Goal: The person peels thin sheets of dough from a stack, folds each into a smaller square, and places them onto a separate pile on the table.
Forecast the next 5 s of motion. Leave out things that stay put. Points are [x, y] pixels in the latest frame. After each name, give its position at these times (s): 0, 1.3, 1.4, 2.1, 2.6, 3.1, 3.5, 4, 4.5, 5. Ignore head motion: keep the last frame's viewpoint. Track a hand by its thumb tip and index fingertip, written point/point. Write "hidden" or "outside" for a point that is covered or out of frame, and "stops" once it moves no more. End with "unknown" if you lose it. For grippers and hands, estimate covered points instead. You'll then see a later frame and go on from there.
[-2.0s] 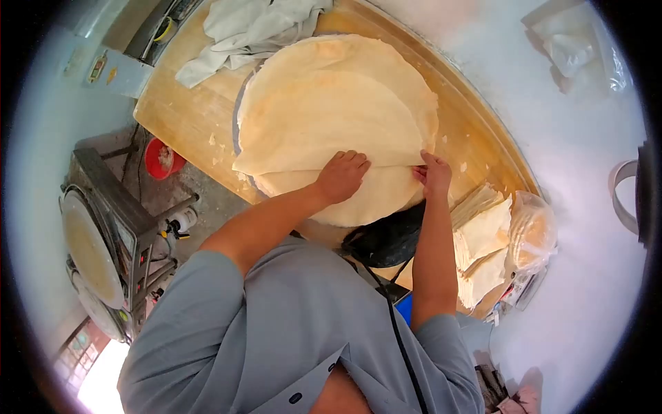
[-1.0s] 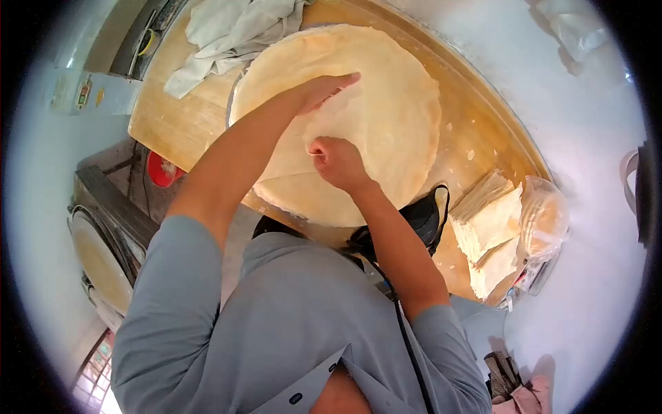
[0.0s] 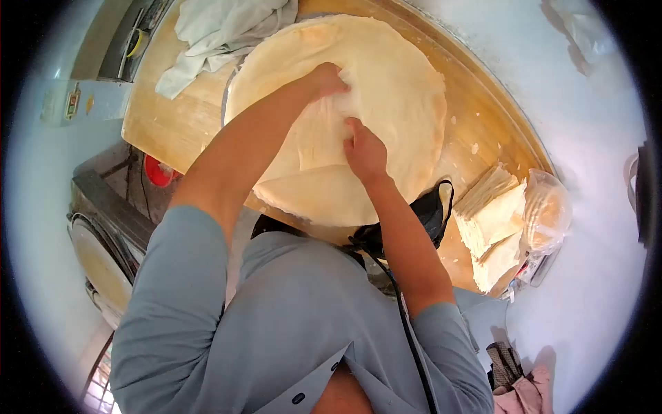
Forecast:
thin dough sheet: [326, 119] [293, 130] [304, 130] [320, 113] [321, 120] [324, 120] [416, 177] [534, 242] [509, 223] [513, 227]
left hand: [347, 91]/[344, 81] [232, 178]/[231, 181] [275, 172]/[268, 169] [334, 160]/[344, 148] [293, 91]/[309, 69] [280, 121]/[285, 97] [279, 173]/[279, 157] [300, 203]/[301, 194] [293, 209]/[294, 200] [304, 208]/[306, 199]
right hand: [349, 140]/[351, 124] [296, 195]/[298, 165] [296, 201]/[300, 171] [341, 155]/[343, 153] [347, 155]/[347, 148] [345, 140]/[361, 127] [410, 196]/[410, 176] [518, 249]/[523, 237] [491, 240]/[498, 241] [478, 213]/[498, 221]

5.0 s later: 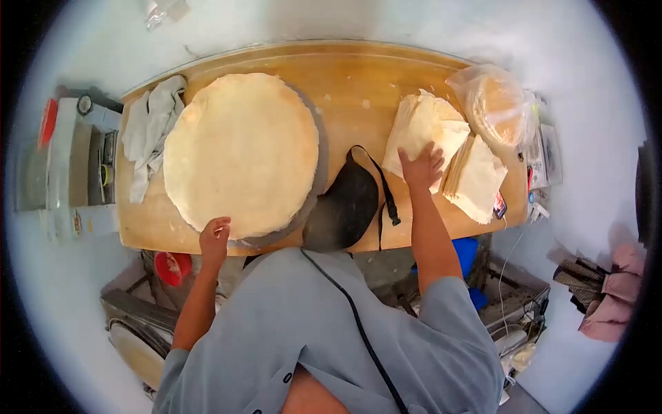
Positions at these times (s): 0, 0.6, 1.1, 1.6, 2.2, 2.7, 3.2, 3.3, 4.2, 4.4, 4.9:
thin dough sheet: [432, 132] [419, 135] stops
thin dough sheet: [241, 154] [241, 154] [241, 154] [237, 160] [236, 161] [236, 160] [234, 159] stops
left hand: [226, 226]/[227, 220] [212, 250]/[212, 244] [205, 257]/[205, 254] [201, 256]/[202, 255] [203, 258]/[204, 254] [206, 260]/[207, 256] [200, 222]/[199, 214] [227, 187]/[228, 179] [247, 132]/[251, 133] stops
right hand: [401, 151]/[434, 144] [412, 117]/[427, 108] [298, 96]/[301, 92] [294, 95]/[296, 87] [288, 100]/[295, 98] [285, 108]/[295, 108] [289, 113]/[295, 118] [291, 123]/[296, 126] [298, 119]/[303, 117] [272, 118]/[274, 112] [272, 171]/[271, 152]

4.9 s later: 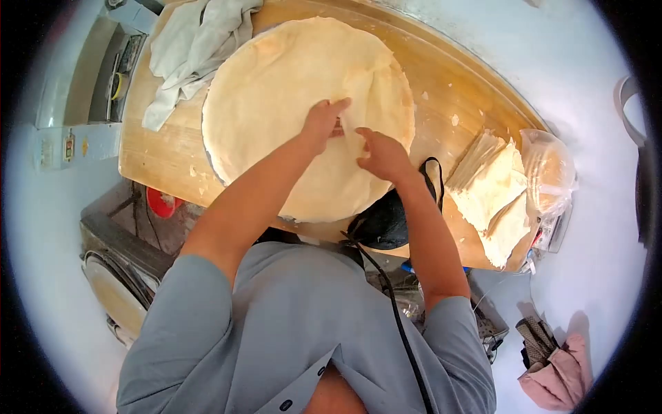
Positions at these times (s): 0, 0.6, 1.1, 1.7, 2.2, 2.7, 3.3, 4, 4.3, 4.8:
thin dough sheet: [298, 116] [301, 116] [239, 107] [130, 126] [212, 99] [399, 320] [272, 91] [301, 139] [307, 154] [303, 115]
left hand: [347, 106]/[347, 108] [298, 92]/[298, 90] [195, 89]/[198, 80] unknown
right hand: [360, 162]/[362, 136] [370, 157]/[379, 125] [379, 122]/[391, 101] [294, 222]/[291, 186] [241, 277]/[123, 226] unknown

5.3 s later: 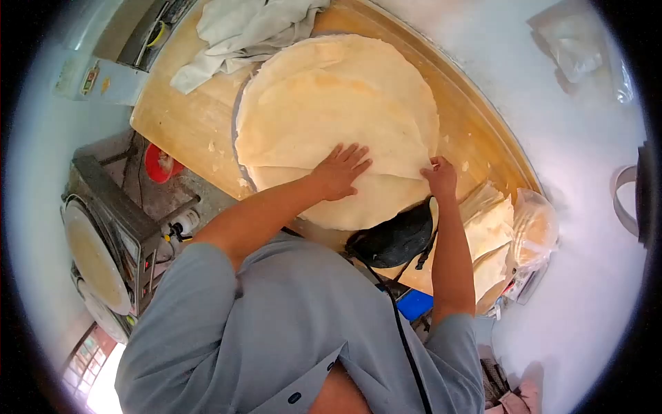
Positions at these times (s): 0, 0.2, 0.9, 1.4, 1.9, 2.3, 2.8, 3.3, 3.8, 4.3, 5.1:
thin dough sheet: [336, 129] [339, 132] [315, 126] [302, 122] [302, 122] [309, 123] [316, 126] [347, 128] [347, 118] [340, 120] [431, 210]
left hand: [356, 191]/[369, 161] [364, 195]/[377, 161] [357, 201]/[359, 179] [346, 189]/[350, 168] [324, 185]/[324, 164] [249, 161]/[249, 168] [246, 155]/[242, 158] [354, 175]/[355, 167] [335, 178]/[345, 170] [334, 144]/[338, 113] [292, 161]/[290, 144]
right hand: [421, 172]/[431, 163] [425, 173]/[435, 172] [332, 156]/[333, 154] [344, 137]/[342, 138] [355, 131]/[360, 113] [335, 144]/[351, 117] [306, 176]/[317, 145] [305, 196]/[309, 181] [320, 120]/[315, 107] [360, 138]/[373, 127] [428, 220]/[430, 204]

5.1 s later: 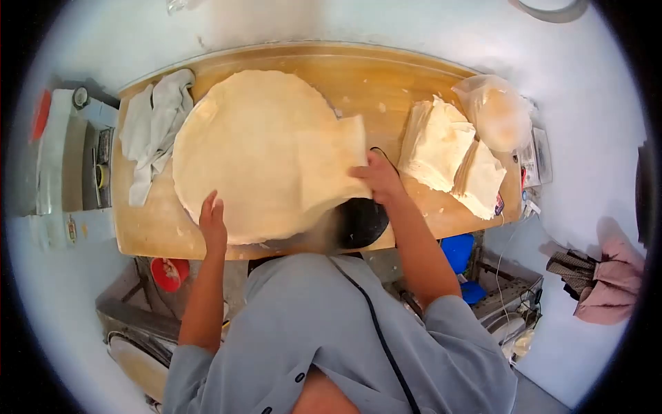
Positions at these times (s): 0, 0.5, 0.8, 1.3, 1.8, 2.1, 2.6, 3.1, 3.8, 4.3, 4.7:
thin dough sheet: [333, 160] [448, 139] [447, 141] [444, 139] [449, 136] [436, 140] stops
thin dough sheet: [253, 155] [253, 155] [253, 155] [253, 155] [253, 155] [253, 155] [253, 155] [253, 155] [255, 161] [248, 162] [230, 167]
left hand: [219, 202]/[214, 192] [237, 235]/[231, 223] [237, 244]/[231, 233] [235, 243]/[231, 232] [240, 241]/[236, 231] [235, 247]/[230, 239] [232, 259]/[229, 253] [227, 265]/[225, 260] [222, 278]/[221, 274] [202, 260]/[202, 257] [192, 196]/[193, 190]
right hand: [349, 171]/[345, 157] [456, 156]/[459, 144] [450, 165]/[452, 154] [446, 161]/[454, 153] [414, 157]/[443, 149] [440, 123]/[464, 121] [430, 118]/[449, 118] [320, 98]/[319, 90] [311, 109]/[315, 99] [289, 114]/[291, 106] [228, 128]/[226, 113]

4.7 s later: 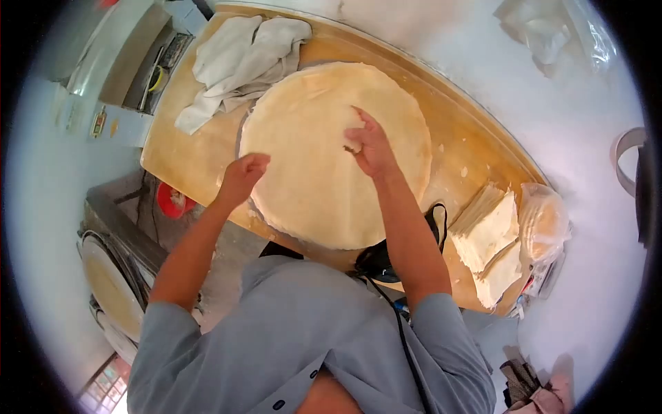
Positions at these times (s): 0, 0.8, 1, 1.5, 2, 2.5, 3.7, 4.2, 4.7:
thin dough sheet: [316, 157] [287, 191] [297, 175] [288, 138] [325, 71] [332, 171] [331, 156] [337, 157] [336, 161]
left hand: [264, 167]/[266, 160] [244, 181]/[245, 177] [195, 160]/[194, 155] [98, 84]/[108, 85] [107, 59]/[122, 51] [249, 234]/[251, 230] [265, 195]/[253, 186] [254, 192]/[251, 193] [352, 212]/[355, 176]
right hand: [349, 130]/[348, 108] [347, 277]/[308, 244] [393, 290]/[353, 238] [386, 223]/[394, 184] [513, 128]/[513, 112] [411, 228]/[402, 221] [419, 182]/[422, 176] [422, 192]/[426, 185] [421, 197]/[429, 187]

